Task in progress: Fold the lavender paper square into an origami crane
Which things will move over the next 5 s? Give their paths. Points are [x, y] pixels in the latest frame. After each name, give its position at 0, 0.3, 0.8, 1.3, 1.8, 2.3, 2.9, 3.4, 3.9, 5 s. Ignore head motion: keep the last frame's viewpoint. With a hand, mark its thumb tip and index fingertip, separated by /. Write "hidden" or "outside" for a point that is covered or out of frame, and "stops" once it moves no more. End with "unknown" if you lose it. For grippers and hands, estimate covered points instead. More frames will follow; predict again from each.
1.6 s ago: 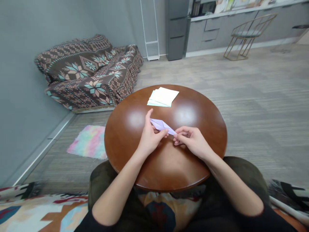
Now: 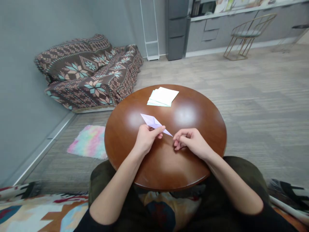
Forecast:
folded lavender paper: [155, 124] [160, 125] [157, 125] [159, 125] [152, 122] [158, 122] [158, 123] [173, 130] [174, 136] [169, 135]
left hand: [166, 127]/[162, 132] [172, 130]/[169, 132] [171, 128]/[170, 126] [175, 133]/[173, 133] [167, 126]/[164, 129] [173, 131]/[170, 125] [171, 130]/[168, 133] [178, 136]/[176, 138] [178, 140]/[171, 145] [172, 129]/[167, 119]
right hand: [177, 140]/[174, 141] [172, 136]/[172, 140] [173, 134]/[171, 130] [174, 136]/[174, 139] [177, 133]/[175, 135] [175, 130]/[175, 138] [178, 130]/[179, 134] [174, 132]/[178, 132] [183, 126]/[181, 129] [179, 133]/[175, 128]

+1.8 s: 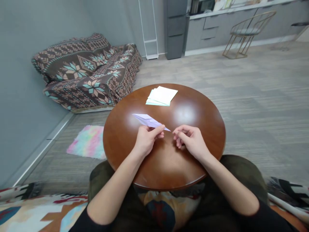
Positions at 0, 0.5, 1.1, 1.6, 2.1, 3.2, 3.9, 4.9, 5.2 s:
folded lavender paper: [151, 122] [156, 122] [157, 123] [172, 130] [172, 136] [168, 135] [172, 133] [180, 125] [180, 126]
left hand: [166, 126]/[162, 129] [171, 131]/[168, 125] [169, 130]/[166, 132] [176, 136]/[174, 138] [177, 140]/[169, 145] [170, 129]/[165, 119] [170, 128]/[167, 118] [173, 131]/[171, 130] [174, 132]/[171, 133]
right hand: [175, 133]/[174, 135] [173, 130]/[174, 138] [177, 129]/[177, 133] [173, 132]/[176, 132] [182, 126]/[180, 128] [177, 133]/[173, 128] [178, 133]/[177, 129] [177, 132]/[178, 132] [177, 131]/[178, 132]

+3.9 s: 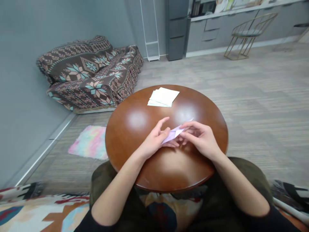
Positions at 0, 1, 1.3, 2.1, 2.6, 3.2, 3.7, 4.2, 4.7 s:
folded lavender paper: [174, 134] [182, 127] [182, 127] [182, 129] [175, 132] [179, 132] stops
left hand: [173, 129]/[170, 119] [176, 132]/[174, 131] [177, 133]/[173, 134] [177, 131]/[167, 126] [170, 131]/[161, 123] [177, 135]/[163, 128] [175, 136]/[171, 134] [175, 135]/[171, 134] [175, 133]/[167, 127]
right hand: [180, 134]/[180, 130] [180, 133]/[181, 133] [180, 132]/[181, 133] [179, 132]/[193, 127] [193, 124]/[198, 114] [179, 137]/[183, 130] [181, 139]/[181, 138] [182, 137]/[185, 132] [182, 135]/[178, 135]

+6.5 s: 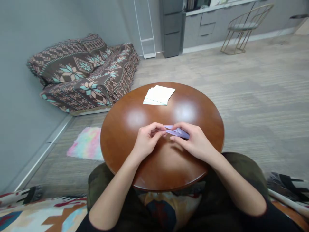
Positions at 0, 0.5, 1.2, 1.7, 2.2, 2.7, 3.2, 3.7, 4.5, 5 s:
folded lavender paper: [176, 131] [174, 130] [172, 130] [172, 129] [163, 119] [166, 117] stops
left hand: [165, 132]/[165, 132] [169, 133]/[167, 131] [167, 129]/[164, 128] [168, 130]/[166, 126] [160, 103]/[156, 102] [167, 111]/[163, 110] [169, 113]/[169, 112] [170, 114]/[168, 112] [169, 115]/[166, 113] [170, 114]/[166, 114]
right hand: [172, 137]/[172, 132] [174, 134]/[174, 136] [172, 133]/[172, 134] [171, 132]/[172, 134] [158, 110]/[160, 111] [165, 108]/[166, 112] [170, 107]/[171, 108] [173, 106]/[172, 108] [168, 108]/[171, 106] [169, 107]/[170, 108]

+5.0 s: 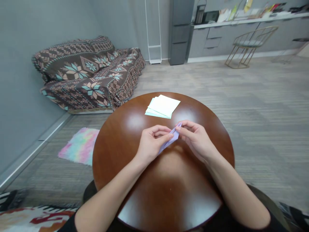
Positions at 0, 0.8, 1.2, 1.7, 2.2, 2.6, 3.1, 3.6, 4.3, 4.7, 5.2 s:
folded lavender paper: [172, 137] [171, 144] [171, 145] [170, 141] [175, 145] [171, 132] [173, 134] [171, 133] [173, 132] [171, 130] [172, 133]
left hand: [176, 136]/[171, 133] [177, 135]/[176, 137] [177, 135]/[176, 137] [174, 132]/[173, 134] [175, 132]/[171, 135] [168, 128]/[166, 131] [171, 131]/[165, 128] [168, 130]/[161, 125] [174, 133]/[170, 138] [171, 131]/[165, 137] [171, 132]/[164, 138]
right hand: [176, 128]/[177, 128] [174, 130]/[177, 131] [175, 129]/[178, 131] [175, 127]/[175, 130] [172, 133]/[173, 136] [166, 136]/[167, 136] [170, 137]/[170, 140] [169, 142]/[169, 141] [169, 137]/[172, 141] [173, 139]/[173, 142] [170, 139]/[171, 142]

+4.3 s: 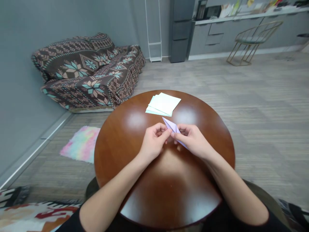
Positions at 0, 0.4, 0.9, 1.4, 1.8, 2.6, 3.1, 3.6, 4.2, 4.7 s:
folded lavender paper: [174, 130] [172, 128] [173, 130] [173, 131] [172, 132] [173, 140] [174, 143] [174, 141] [180, 120] [171, 126]
left hand: [174, 130]/[171, 136] [171, 128]/[166, 135] [172, 129]/[165, 136] [159, 120]/[153, 126] [170, 126]/[168, 130] [174, 138]/[173, 140] [175, 142]/[174, 144] [175, 139]/[174, 140] [163, 123]/[154, 106] [170, 128]/[171, 126]
right hand: [170, 134]/[172, 138] [174, 137]/[173, 139] [170, 136]/[171, 139] [171, 138]/[174, 141] [168, 134]/[168, 134] [178, 136]/[177, 138] [184, 141]/[183, 142] [182, 135]/[179, 133] [194, 114]/[195, 118] [178, 125]/[181, 128]

